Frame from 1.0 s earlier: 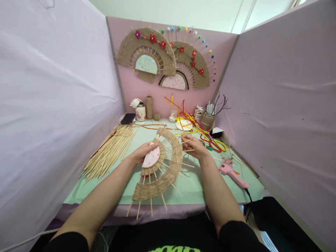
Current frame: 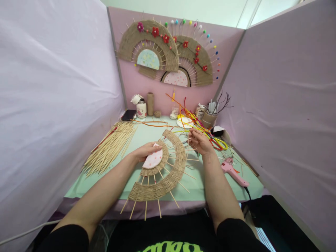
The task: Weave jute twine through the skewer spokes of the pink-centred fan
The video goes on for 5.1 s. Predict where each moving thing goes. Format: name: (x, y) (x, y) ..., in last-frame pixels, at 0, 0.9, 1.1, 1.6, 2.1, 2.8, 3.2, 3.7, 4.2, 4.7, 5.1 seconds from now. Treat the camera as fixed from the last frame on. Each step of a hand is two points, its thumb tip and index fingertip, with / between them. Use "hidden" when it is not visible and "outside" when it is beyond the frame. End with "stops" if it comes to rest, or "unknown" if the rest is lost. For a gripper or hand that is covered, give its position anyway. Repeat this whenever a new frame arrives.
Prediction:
pink-centred woven fan: (160, 167) (160, 168) (160, 168) (159, 171) (159, 175) (157, 177) (159, 180) (162, 175) (163, 176) (163, 173) (162, 170)
jute twine strand: (187, 142) (186, 142) (183, 138) (181, 136) (183, 137) (180, 138) (182, 141) (180, 135) (180, 137) (181, 136) (186, 136)
left hand: (163, 148)/(163, 151) (163, 150)/(161, 152) (163, 150)/(161, 152) (164, 153)/(162, 155) (165, 158)/(164, 158) (165, 160)/(166, 158) (168, 163)/(167, 163) (167, 157)/(166, 157) (167, 157)/(167, 157) (168, 155)/(166, 155) (167, 152)/(166, 151)
right hand: (191, 132)/(191, 130) (186, 134)/(186, 132) (184, 136)/(183, 133) (187, 134)/(187, 131) (190, 132)/(188, 128) (183, 136)/(180, 134) (188, 130)/(184, 136) (188, 128)/(182, 131) (188, 128)/(179, 136) (191, 126)/(182, 136) (195, 126)/(188, 135)

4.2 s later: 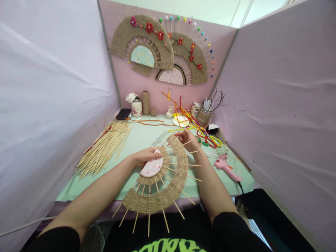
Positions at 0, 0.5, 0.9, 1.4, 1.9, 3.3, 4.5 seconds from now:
pink-centred woven fan: (159, 174) (159, 172) (158, 168) (158, 165) (159, 163) (159, 153) (155, 145)
jute twine strand: (175, 135) (177, 134) (182, 135) (184, 137) (182, 137) (185, 136) (181, 135)
left hand: (163, 156)/(163, 156) (164, 154)/(162, 153) (163, 150)/(162, 150) (161, 147)/(160, 145) (159, 145)/(160, 144) (154, 137)/(152, 138) (147, 131)/(144, 133)
right hand: (184, 126)/(175, 135) (187, 125)/(177, 135) (190, 124)/(184, 133) (191, 126)/(186, 131) (188, 126)/(180, 135) (193, 126)/(187, 130) (187, 127)/(182, 132)

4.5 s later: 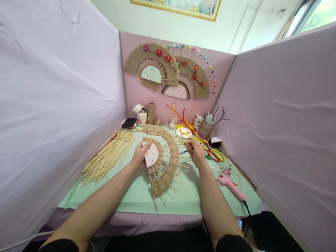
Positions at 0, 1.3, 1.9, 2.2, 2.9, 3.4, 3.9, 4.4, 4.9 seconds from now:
pink-centred woven fan: (160, 155) (156, 149) (158, 147) (157, 144) (156, 140) (152, 137) (149, 134) (149, 132) (147, 131)
jute twine strand: (184, 147) (181, 153) (187, 151) (188, 150) (186, 155) (180, 158) stops
left hand: (153, 141)/(149, 143) (149, 140)/(147, 142) (156, 149)/(157, 149) (155, 147)/(155, 146) (152, 143)/(153, 143) (149, 140)/(150, 139) (148, 139)/(148, 138) (146, 138)/(148, 136) (145, 137)/(147, 135)
right hand: (190, 139)/(186, 144) (182, 144)/(179, 147) (190, 140)/(185, 146) (192, 138)/(188, 143) (194, 138)/(184, 144) (194, 138)/(186, 143) (192, 139)/(188, 142) (182, 146)/(181, 145) (185, 143)/(183, 143)

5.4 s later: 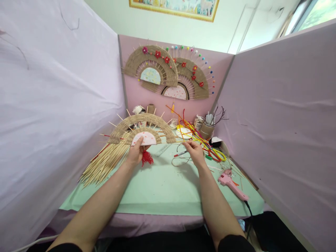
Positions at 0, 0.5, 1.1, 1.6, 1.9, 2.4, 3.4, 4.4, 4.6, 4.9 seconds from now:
pink-centred woven fan: (143, 131) (146, 132) (146, 134) (145, 136) (148, 138) (148, 138) (148, 143) (152, 149) (153, 150) (154, 153)
left hand: (143, 137)/(144, 134) (144, 137)/(145, 135) (145, 138)/(145, 136) (143, 138)/(144, 137) (146, 140)/(146, 138) (145, 140)/(146, 138) (144, 144)/(145, 143) (148, 142)/(148, 144) (149, 143)/(149, 144) (150, 145)/(149, 147)
right hand: (184, 143)/(183, 145) (179, 147)/(177, 148) (182, 145)/(184, 147) (181, 147)/(181, 149) (178, 148)/(179, 150) (179, 148)/(179, 150) (183, 148)/(182, 146) (185, 145)/(186, 145) stops

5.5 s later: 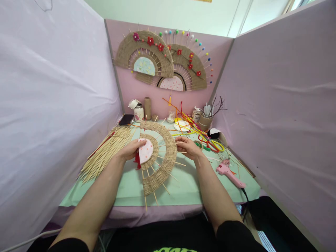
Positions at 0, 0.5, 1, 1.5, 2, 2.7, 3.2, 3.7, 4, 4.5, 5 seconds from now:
pink-centred woven fan: (154, 153) (154, 155) (155, 157) (155, 161) (156, 156) (154, 161) (156, 167) (156, 167) (156, 168) (157, 169) (154, 173)
jute twine strand: (177, 143) (179, 143) (180, 142) (178, 142) (178, 143) (180, 142) (186, 146) (185, 148) (184, 148) (182, 146) (180, 142)
left hand: (148, 142)/(147, 145) (149, 143)/(148, 146) (150, 145)/(149, 149) (150, 147)/(150, 152) (150, 145)/(149, 149) (153, 144)/(151, 148) (157, 150)/(155, 154) (157, 151)/(155, 155) (157, 151)/(155, 155) (156, 151)/(155, 154) (154, 153)/(156, 156)
right hand: (176, 144)/(176, 140) (180, 140)/(180, 138) (186, 137)/(187, 134) (181, 139)/(181, 136) (176, 142)/(175, 142) (182, 136)/(181, 136) (186, 135)/(182, 134) (182, 137)/(181, 140) (182, 140)/(181, 142) (176, 146)/(176, 148) (184, 137)/(184, 139)

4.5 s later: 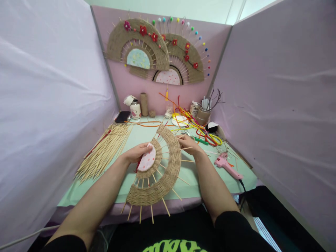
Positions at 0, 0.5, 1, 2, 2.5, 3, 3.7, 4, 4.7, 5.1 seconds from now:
pink-centred woven fan: (155, 165) (153, 169) (155, 176) (154, 182) (156, 178) (158, 174) (158, 169) (158, 168) (158, 163) (158, 160)
jute twine strand: (180, 141) (177, 137) (181, 139) (176, 139) (177, 137) (176, 134) (178, 133) (181, 136) (185, 138) (187, 149)
left hand: (154, 148)/(152, 151) (151, 149)/(154, 152) (157, 158)/(157, 161) (159, 163)/(158, 165) (160, 159)/(159, 162) (159, 156)/(159, 158) (160, 150)/(158, 152) (160, 149)/(158, 151) (158, 145)/(155, 148) (155, 143)/(153, 145)
right hand: (173, 142)/(174, 144) (181, 132)/(181, 134) (183, 129)/(184, 131) (175, 137)/(176, 138) (180, 133)/(180, 134) (178, 134)/(175, 132) (178, 133)/(178, 134) (181, 133)/(181, 134) (186, 129)/(182, 132) (178, 138)/(178, 138)

